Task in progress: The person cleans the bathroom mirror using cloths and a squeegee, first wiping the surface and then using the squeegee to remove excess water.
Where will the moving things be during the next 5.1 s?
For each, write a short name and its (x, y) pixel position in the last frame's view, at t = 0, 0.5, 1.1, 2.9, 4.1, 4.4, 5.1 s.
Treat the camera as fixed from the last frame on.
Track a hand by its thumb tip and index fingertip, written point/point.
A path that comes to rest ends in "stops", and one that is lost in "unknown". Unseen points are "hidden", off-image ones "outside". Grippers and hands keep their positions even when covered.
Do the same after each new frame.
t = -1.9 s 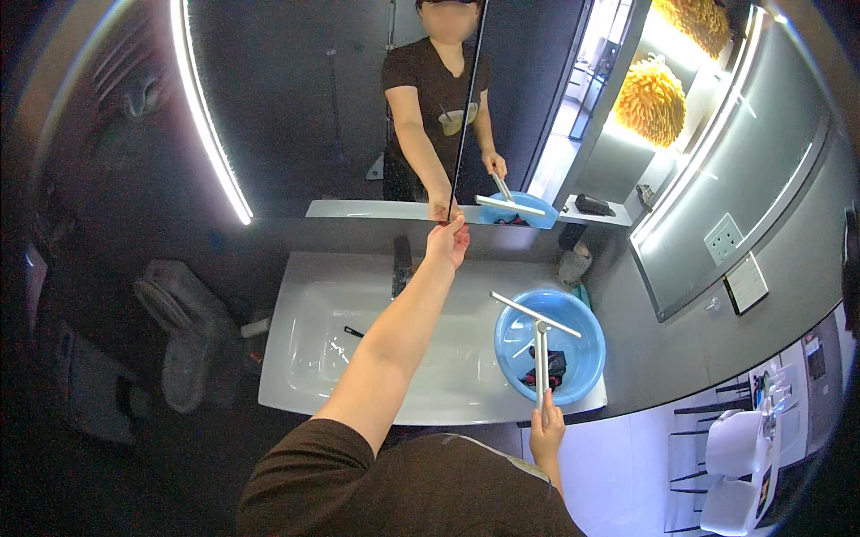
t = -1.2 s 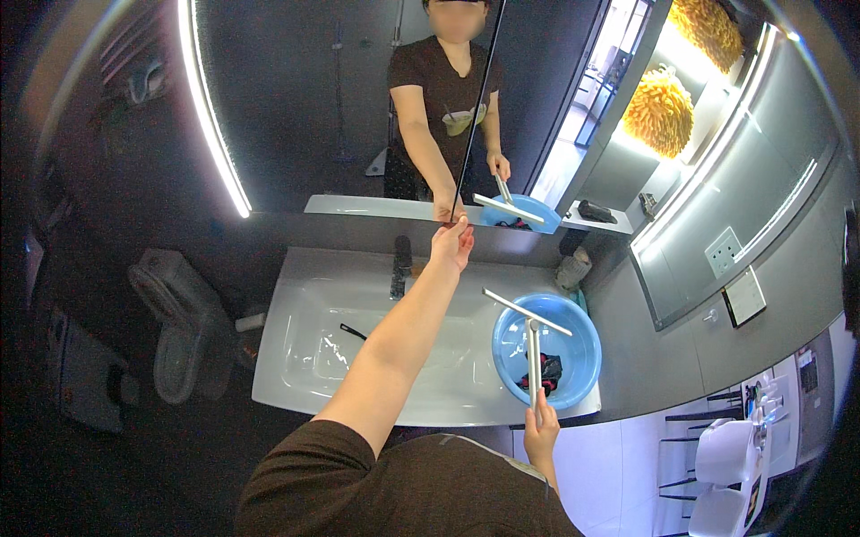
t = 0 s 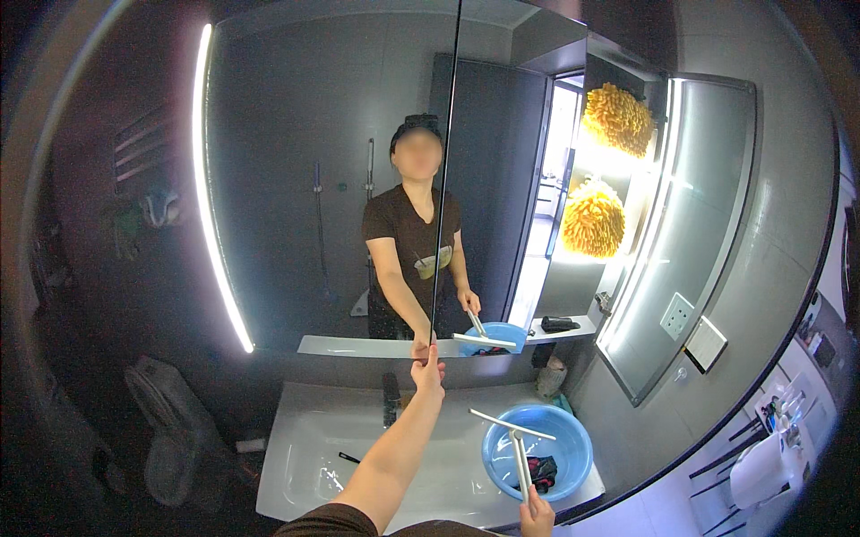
white squeegee: (520, 454) (522, 452) (519, 447) (540, 436) (539, 445) stops
wide mirrored cabinet door with light strip: (325, 181) (323, 180) (324, 179) (300, 242) (133, 293) (168, 338) (168, 338)
narrow mirrored cabinet door: (512, 185) (512, 185) (512, 185) (512, 185) (505, 224) (505, 227) (502, 276)
left hand: (433, 342)/(429, 354) (482, 197)/(454, 146) (477, 197)/(456, 139) (371, 406)/(379, 395) (259, 473)/(280, 455) (289, 404)/(312, 387) (318, 335)/(333, 318)
right hand: (525, 504)/(530, 491) (526, 501)/(532, 488) (524, 495)/(529, 481) (540, 474)/(552, 457) (460, 353)/(447, 351) (472, 363)/(456, 363) (493, 384)/(480, 392)

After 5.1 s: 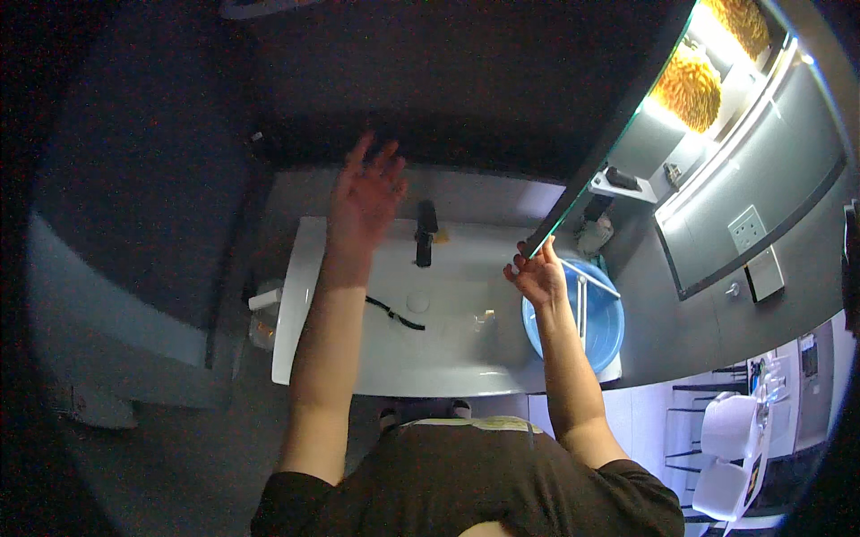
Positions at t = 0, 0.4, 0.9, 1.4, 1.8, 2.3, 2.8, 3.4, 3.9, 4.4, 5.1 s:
narrow mirrored cabinet door: (625, 107) (652, 148) (663, 176) (668, 202) (671, 196) (680, 179) (673, 176) (693, 170) stops
left hand: (349, 153)/(369, 132) (369, 172)/(389, 157) (437, 211)/(448, 210) (443, 225)/(452, 225) (447, 228)/(459, 233) (453, 247)/(462, 246) (461, 255)/(469, 256) (491, 261)/(497, 263) (494, 260)/(499, 259) (481, 258)/(488, 258) (472, 260)/(480, 259)
right hand: (550, 232)/(536, 238) (565, 256)/(554, 260) (597, 272)/(594, 279) (609, 270)/(603, 274) (609, 271)/(602, 277) (605, 271)/(601, 273) (607, 290)/(597, 286) (716, 286)/(725, 284) (734, 264)/(746, 262) (733, 263)/(746, 262) (725, 259)/(740, 257)

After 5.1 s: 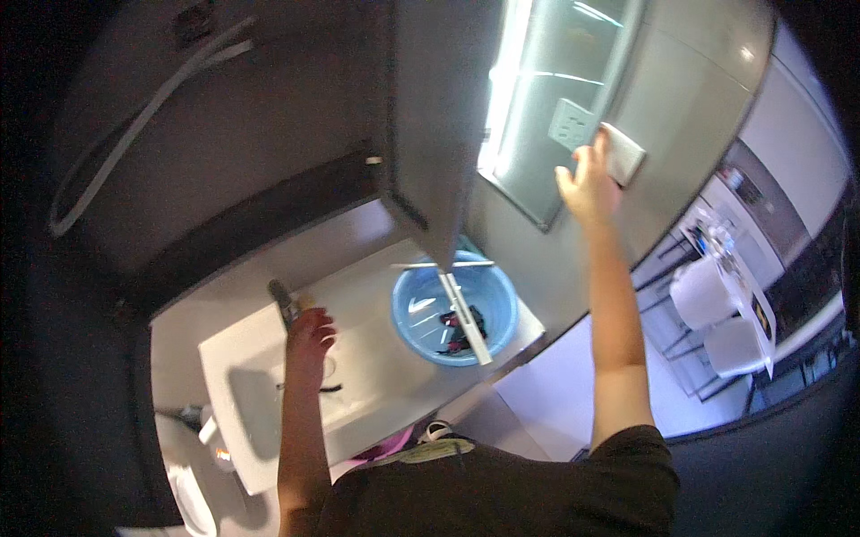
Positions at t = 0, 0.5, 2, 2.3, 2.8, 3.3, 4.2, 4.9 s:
left hand: (314, 312)/(324, 306) (323, 318)/(333, 312) (336, 305)/(349, 304) (372, 288)/(378, 283) (446, 285)/(444, 278) (506, 270)/(504, 263) (575, 247)/(577, 245) (565, 253)/(561, 253)
right hand: (571, 168)/(587, 155) (573, 164)/(587, 153) (617, 179)/(631, 178) (724, 210)/(720, 205) (666, 169)/(651, 165) (658, 167)/(643, 163) (647, 161)/(632, 156) (669, 146)/(658, 141)

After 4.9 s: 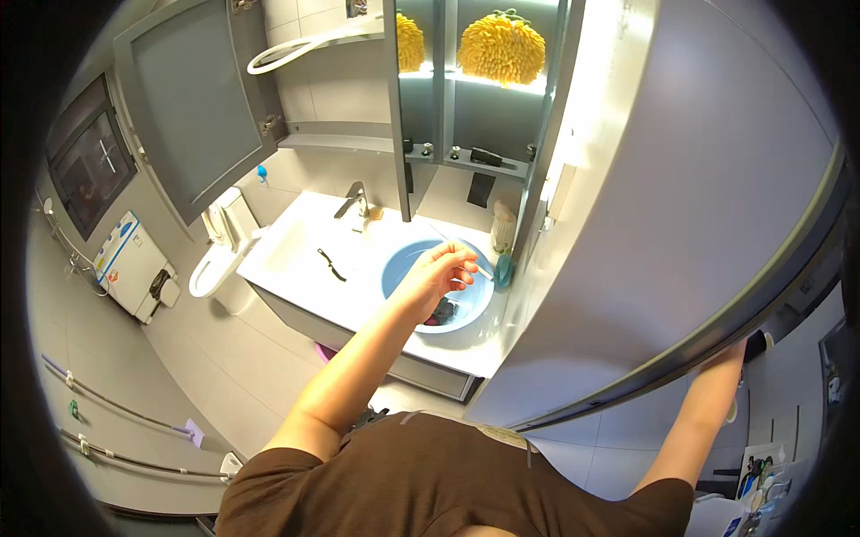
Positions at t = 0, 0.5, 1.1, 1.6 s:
left hand: (463, 249)/(470, 254) (467, 241)/(476, 249) (275, 232)/(287, 238) (278, 236)/(291, 246)
right hand: (764, 282)/(758, 273) (641, 445)/(627, 417) (323, 279)/(322, 268) (317, 315)/(322, 309)

